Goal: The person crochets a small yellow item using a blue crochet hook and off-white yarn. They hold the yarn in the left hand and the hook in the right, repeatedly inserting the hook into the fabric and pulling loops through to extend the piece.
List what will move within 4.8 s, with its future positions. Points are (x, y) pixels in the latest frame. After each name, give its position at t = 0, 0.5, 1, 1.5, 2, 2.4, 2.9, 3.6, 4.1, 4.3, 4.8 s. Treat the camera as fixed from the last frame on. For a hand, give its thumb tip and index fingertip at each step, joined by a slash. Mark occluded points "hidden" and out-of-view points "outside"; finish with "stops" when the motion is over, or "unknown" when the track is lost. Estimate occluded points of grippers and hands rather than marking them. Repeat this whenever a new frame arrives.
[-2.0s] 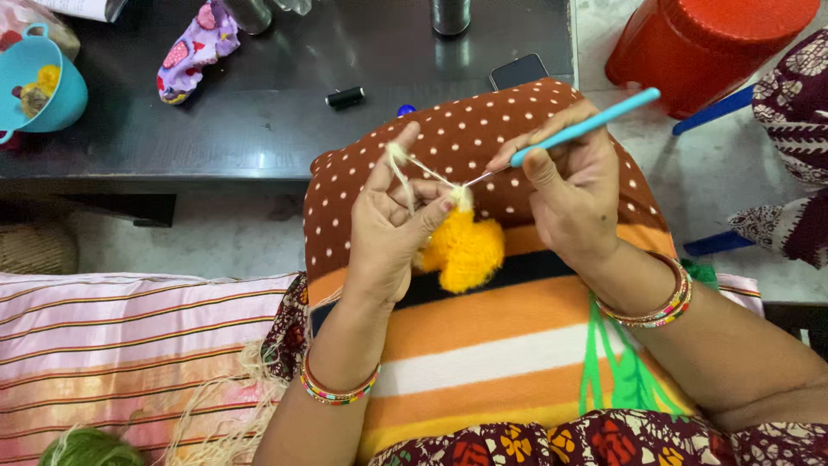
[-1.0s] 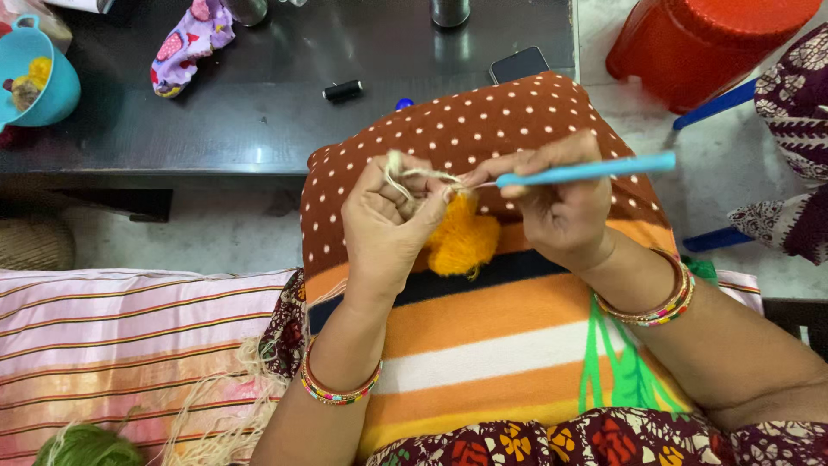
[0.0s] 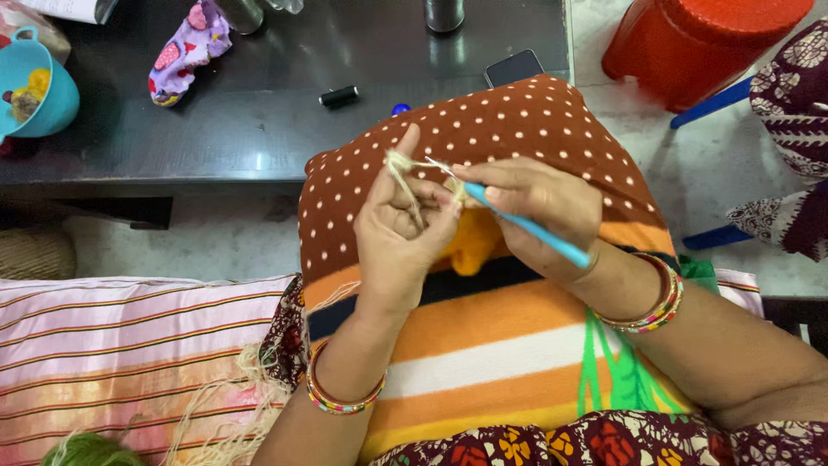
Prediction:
blue crochet hook: (511, 215) (533, 140) (529, 141) (545, 220) (569, 169) (552, 203) (500, 239) (511, 218) (533, 144) (512, 206) (541, 137)
off-white yarn: (402, 164) (408, 167) (395, 160) (380, 161) (384, 162) (384, 163) (390, 164) (402, 175) (386, 156) stops
left hand: (456, 207)/(410, 132) (449, 200)/(430, 146) (451, 210)/(394, 127) (439, 197)/(375, 125) (442, 199)/(385, 130) (440, 198)/(387, 129) (446, 198)/(393, 130) (451, 202)/(433, 164) (455, 200)/(378, 122) (458, 205)/(368, 128) (447, 206)/(386, 129)
right hand: (481, 201)/(493, 198) (510, 150)/(518, 145) (508, 159)/(514, 150) (485, 212)/(503, 196) (513, 180)/(540, 162) (499, 204)/(517, 184) (479, 220)/(489, 224) (479, 203)/(493, 201) (512, 148)/(518, 146) (478, 192)/(489, 190) (515, 157)/(520, 141)

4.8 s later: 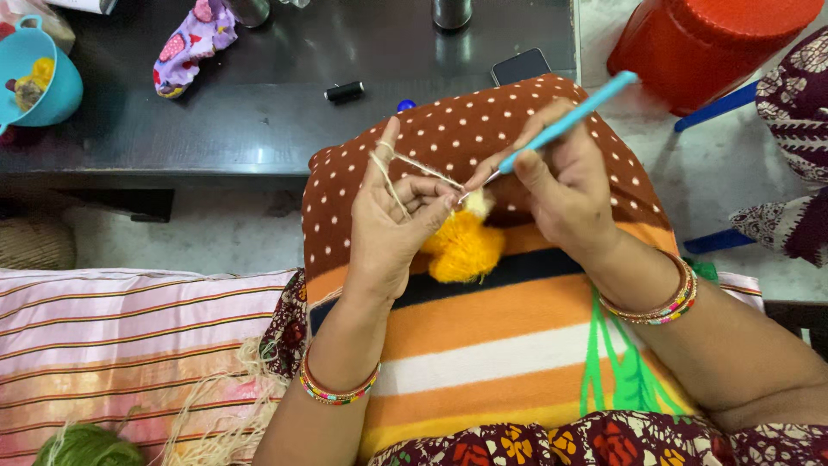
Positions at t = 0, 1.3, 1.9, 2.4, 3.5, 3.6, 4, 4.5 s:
blue crochet hook: (549, 135) (562, 130) (536, 139) (522, 229) (519, 211) (530, 158) (541, 221) (537, 171)
off-white yarn: (395, 154) (410, 163) (414, 156) (395, 155) (408, 171) (404, 163) stops
left hand: (452, 203)/(391, 125) (453, 203)/(429, 139) (456, 209)/(428, 135) (452, 193)/(401, 123) (466, 213)/(431, 132) (454, 210)/(414, 132) (454, 206)/(409, 130) (466, 202)/(416, 124)
right hand: (522, 155)/(527, 139) (541, 145)/(546, 133) (519, 152)/(523, 146) (483, 207)/(484, 207) (496, 199)/(503, 198) (499, 170)/(519, 159) (489, 221)/(503, 200) (488, 176)/(515, 162)

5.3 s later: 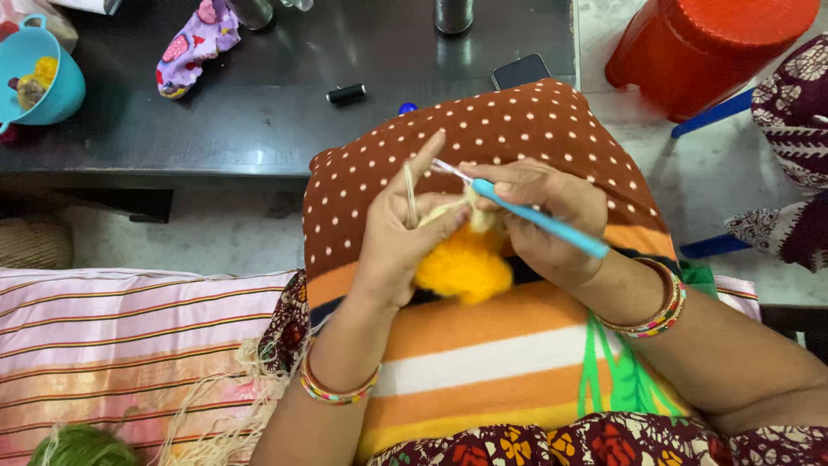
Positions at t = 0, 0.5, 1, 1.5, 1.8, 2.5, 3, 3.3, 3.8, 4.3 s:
blue crochet hook: (524, 212) (516, 237) (530, 197) (560, 136) (521, 213) (562, 218) (542, 240) (522, 246) (552, 223) (517, 224)
yellow crocheted piece: (463, 255) (460, 251) (458, 239) (451, 245) (459, 256) (452, 251) (460, 256) (464, 253) (447, 228) (459, 255)
off-white yarn: (410, 175) (407, 177) (406, 166) (412, 167) (407, 178) (414, 170) (413, 170) (405, 169) (391, 158) (408, 172)
left hand: (467, 216)/(438, 138) (459, 204)/(432, 138) (467, 205)/(421, 128) (460, 198)/(432, 128) (469, 212)/(435, 138) (446, 198)/(440, 139) (457, 204)/(443, 139) (462, 208)/(423, 132) (451, 196)/(379, 109) (465, 208)/(442, 134)
right hand: (498, 197)/(505, 196) (488, 219)/(493, 215) (486, 196)/(505, 183) (540, 147)/(546, 142) (490, 196)/(508, 192) (508, 218)/(527, 197) (495, 232)/(512, 215) (492, 233)/(498, 232) (504, 204)/(504, 214) (488, 211)/(499, 212)

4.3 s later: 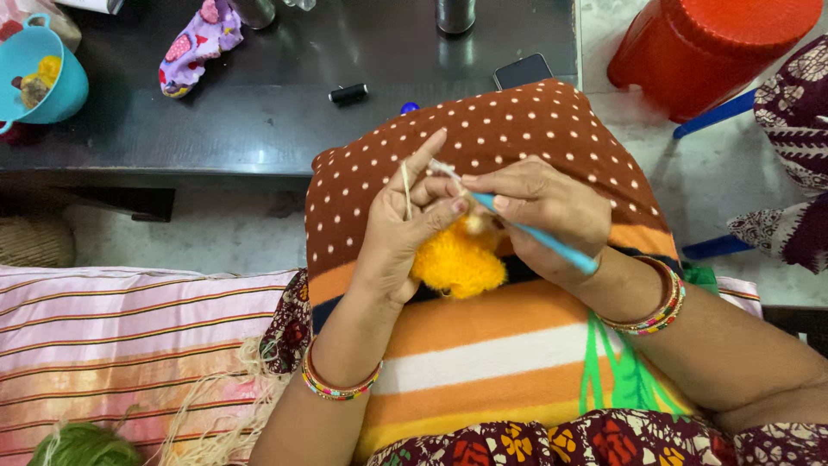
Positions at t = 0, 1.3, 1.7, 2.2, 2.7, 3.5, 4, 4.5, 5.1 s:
blue crochet hook: (517, 223) (575, 138) (574, 139) (525, 174) (525, 134) (532, 128) (537, 128) (542, 140) (545, 180)
yellow crocheted piece: (459, 254) (449, 247) (451, 257) (463, 249) (462, 216) (460, 186) (459, 190) (474, 188) (466, 219)
off-white yarn: (409, 171) (411, 163) (414, 165) (418, 172) (329, 175) (360, 125) (389, 133) (401, 121) (422, 129)
left hand: (465, 206)/(443, 133) (461, 211)/(413, 114) (464, 220)/(426, 130) (462, 192)/(435, 128) (226, 169)/(220, 166) (288, 116)/(305, 137) (387, 144)/(370, 126) (483, 170)/(387, 91) (483, 184)/(435, 97)
right hand: (489, 209)/(499, 210) (539, 164)/(547, 153) (539, 166)/(547, 156) (485, 183)/(511, 174) (515, 132)/(513, 137) (516, 121)/(525, 129) (516, 127)/(522, 121) (512, 137)/(526, 129) (506, 160)/(524, 159)

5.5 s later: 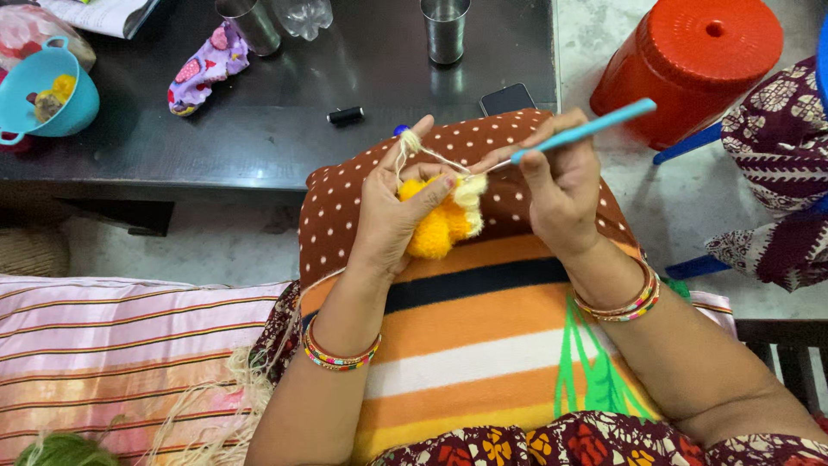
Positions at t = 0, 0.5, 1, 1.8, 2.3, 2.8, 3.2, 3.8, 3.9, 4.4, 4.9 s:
blue crochet hook: (567, 137) (519, 227) (524, 199) (528, 197) (567, 183) (575, 154) (528, 201) (525, 189) (536, 190) (566, 146) (509, 200)
yellow crocheted piece: (439, 216) (442, 221) (446, 227) (452, 229) (446, 223) (443, 213) (451, 229) (440, 213) (439, 216) (439, 225) (448, 221)
off-white yarn: (413, 144) (407, 148) (417, 157) (423, 153) (418, 147) (418, 145) (428, 156) (402, 135) (402, 136) (407, 137) (414, 139)
left hand: (455, 184)/(430, 121) (462, 190)/(422, 122) (463, 190)/(443, 139) (469, 200)/(439, 130) (461, 191)/(438, 126) (462, 189)/(435, 124) (466, 198)/(449, 143) (459, 189)/(407, 109) (461, 189)/(411, 110) (458, 198)/(412, 117) (472, 196)/(411, 107)
right hand: (525, 153)/(535, 148) (477, 210)/(487, 201) (488, 189)/(498, 185) (485, 185)/(507, 181) (514, 184)/(531, 168) (514, 165)/(522, 168) (487, 196)/(500, 187) (493, 180)/(504, 176) (493, 184)/(512, 175) (526, 163)/(538, 154) (486, 183)/(496, 183)

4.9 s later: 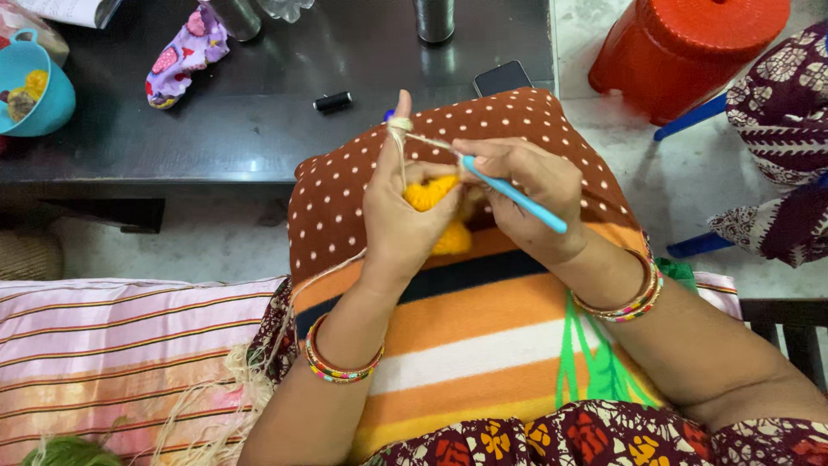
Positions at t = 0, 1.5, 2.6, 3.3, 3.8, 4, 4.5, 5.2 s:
blue crochet hook: (505, 189) (508, 190) (523, 152) (523, 135) (535, 117) (534, 116) (536, 114) (529, 115)
yellow crocheted piece: (441, 214) (438, 215) (516, 223) (465, 200) (474, 177) (485, 184) (484, 198) (489, 220)
off-white yarn: (401, 128) (386, 127) (431, 140) (409, 128) (435, 156) (459, 164) (468, 179) (403, 129)
left hand: (465, 186)/(397, 93) (459, 185)/(383, 102) (479, 197)/(439, 117) (468, 179)/(417, 88) (466, 183)/(454, 124) (464, 183)/(482, 143) (469, 189)/(493, 142) (457, 183)/(412, 100)
right hand: (479, 171)/(489, 171) (478, 173)/(485, 172) (487, 162)/(507, 151) (496, 144)/(512, 136) (508, 127)/(520, 126) (505, 125)/(510, 128) (509, 127)/(513, 128) (513, 126)/(516, 132)

